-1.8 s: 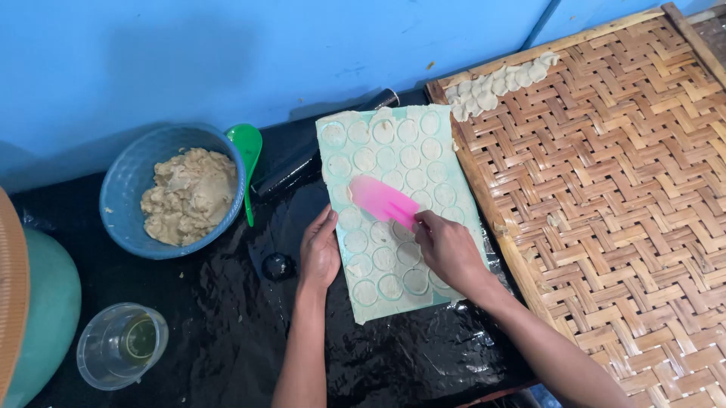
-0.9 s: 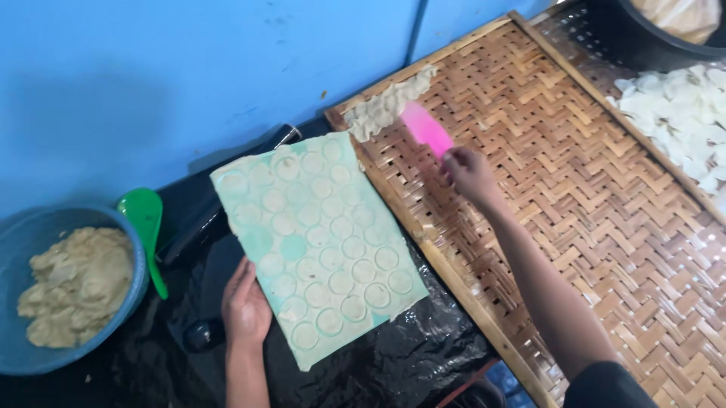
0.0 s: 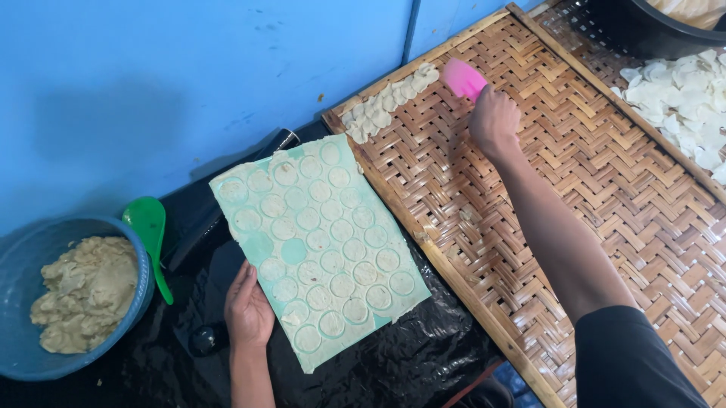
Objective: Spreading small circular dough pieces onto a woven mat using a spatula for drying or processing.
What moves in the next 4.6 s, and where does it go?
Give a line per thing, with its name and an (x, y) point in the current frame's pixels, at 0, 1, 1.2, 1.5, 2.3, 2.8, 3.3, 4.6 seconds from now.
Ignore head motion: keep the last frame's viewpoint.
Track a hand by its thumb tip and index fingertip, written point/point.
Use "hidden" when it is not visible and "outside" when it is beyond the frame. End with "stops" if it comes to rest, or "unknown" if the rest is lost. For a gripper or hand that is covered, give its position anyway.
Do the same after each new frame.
pink spatula: (467, 82) (314, 254) (313, 254) (316, 256) (311, 258) (391, 156) (397, 146) (327, 217)
small dough disc: (272, 270) (272, 270) (272, 270) (272, 270) (270, 267) (355, 146) (359, 139) (359, 139)
right hand: (481, 103)/(486, 102) (351, 269)/(353, 259) (348, 269)/(353, 261) (352, 269)/(355, 261) (351, 268)/(348, 271) (416, 179)/(415, 182) (418, 164)/(419, 166) (361, 235)/(364, 229)

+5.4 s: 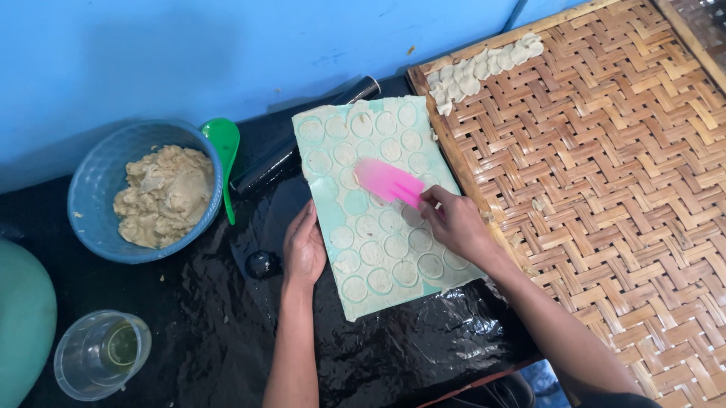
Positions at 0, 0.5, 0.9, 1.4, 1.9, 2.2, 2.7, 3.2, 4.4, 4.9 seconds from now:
pink spatula: (392, 182) (395, 183) (388, 183) (408, 176) (515, 101) (520, 99) (448, 152) (425, 178) (412, 184) (470, 140)
small dough disc: (351, 178) (352, 178) (354, 176) (373, 161) (496, 79) (486, 84) stops
small dough disc: (376, 174) (376, 174) (376, 174) (376, 174) (376, 174) (376, 174) (376, 174) (376, 174) (379, 175) (440, 118)
right hand: (423, 205)/(423, 200) (426, 206)/(428, 200) (424, 205)/(422, 199) (443, 201)/(436, 203) (531, 129)/(528, 133) (535, 121)/(540, 123) (480, 182)/(482, 174) (453, 204)/(459, 196) (444, 207)/(443, 206) (496, 170)/(491, 174)

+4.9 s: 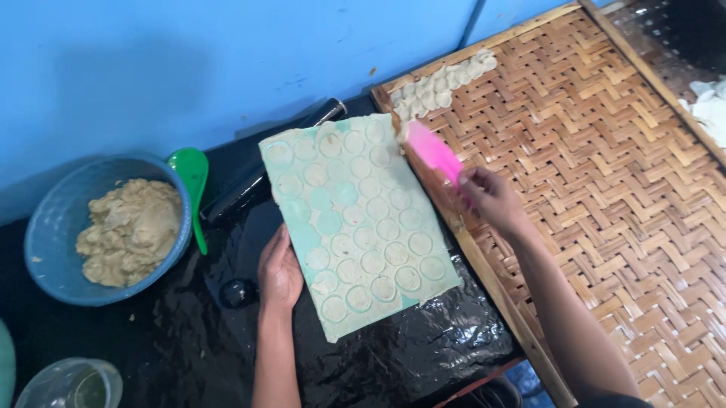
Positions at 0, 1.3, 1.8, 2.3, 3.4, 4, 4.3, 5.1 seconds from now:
pink spatula: (434, 153) (412, 169) (412, 189) (410, 190) (410, 191) (400, 194) (423, 167) (494, 105)
small dough disc: (370, 187) (370, 187) (370, 187) (370, 187) (372, 187) (366, 183) (392, 151) (465, 89)
right hand: (461, 180)/(457, 183) (447, 192)/(449, 185) (440, 212)/(445, 208) (438, 211)/(444, 208) (439, 209)/(441, 201) (432, 213)/(430, 216) (455, 197)/(449, 200) (508, 127)/(508, 131)

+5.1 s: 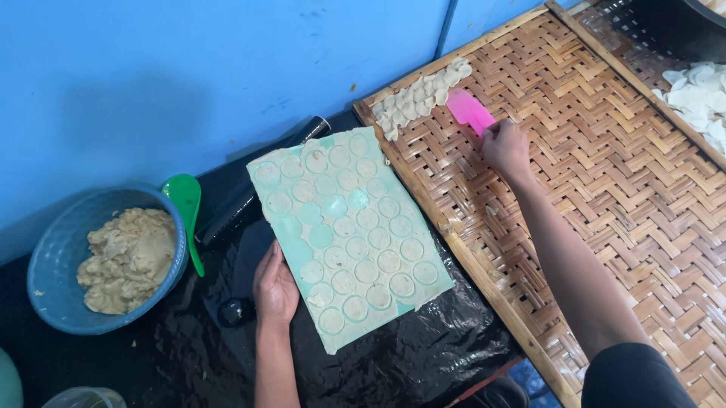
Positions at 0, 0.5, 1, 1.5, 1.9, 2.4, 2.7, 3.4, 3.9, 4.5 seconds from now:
pink spatula: (472, 112) (421, 171) (428, 207) (427, 209) (415, 214) (473, 123) (475, 100) (455, 121) (412, 217) (412, 218)
small dough disc: (389, 207) (389, 207) (389, 207) (389, 207) (380, 206) (449, 102) (452, 83) hidden hidden hidden
right hand: (487, 132)/(488, 136) (453, 190)/(453, 189) (454, 225)/(466, 226) (456, 226)/(463, 224) (450, 232)/(448, 236) (491, 149)/(487, 151) (488, 124)/(488, 127) (479, 145)/(482, 144) (444, 235)/(451, 231) (443, 236)/(448, 232)

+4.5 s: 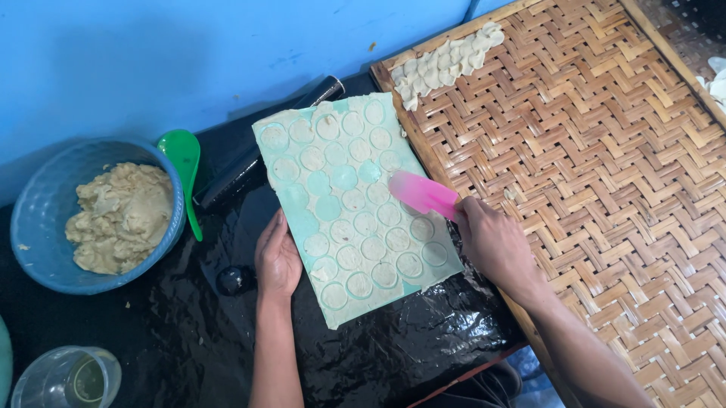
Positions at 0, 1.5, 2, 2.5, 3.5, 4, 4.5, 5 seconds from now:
pink spatula: (427, 194) (417, 195) (515, 86) (514, 71) (524, 71) (520, 75) (490, 94) (434, 164)
small dough disc: (378, 193) (380, 186) (492, 60) (487, 53) hidden hidden hidden hidden
right hand: (458, 216)/(464, 212) (453, 217)/(448, 216) (526, 116)/(525, 118) (525, 94)/(527, 97) (540, 91)/(545, 92) (537, 96)/(541, 99) (517, 119)/(521, 121) (463, 186)/(471, 184)

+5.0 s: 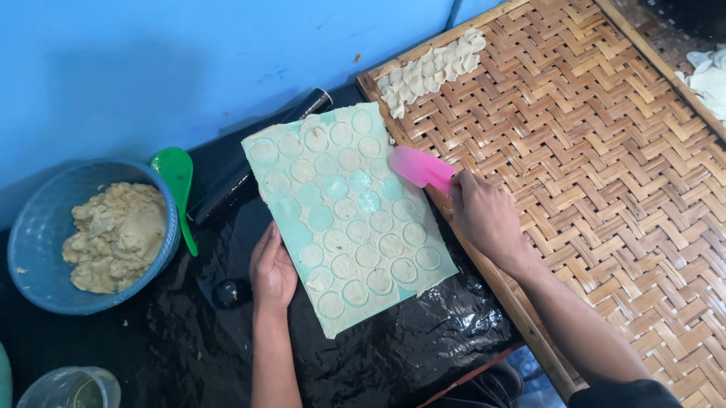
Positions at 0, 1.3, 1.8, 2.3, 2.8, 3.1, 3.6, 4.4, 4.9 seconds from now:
pink spatula: (423, 169) (417, 179) (415, 162) (514, 60) (510, 63) (522, 54) (441, 152) (393, 207) (390, 210)
small dough disc: (380, 169) (380, 171) (381, 147) (491, 39) (480, 50) stops
right hand: (452, 189)/(460, 187) (445, 193)/(450, 192) (450, 183)/(448, 186) (529, 84)/(530, 89) (529, 77)/(536, 79) (540, 78)/(549, 69) (472, 176)/(474, 173) (426, 226)/(431, 221) (424, 229)/(428, 225)

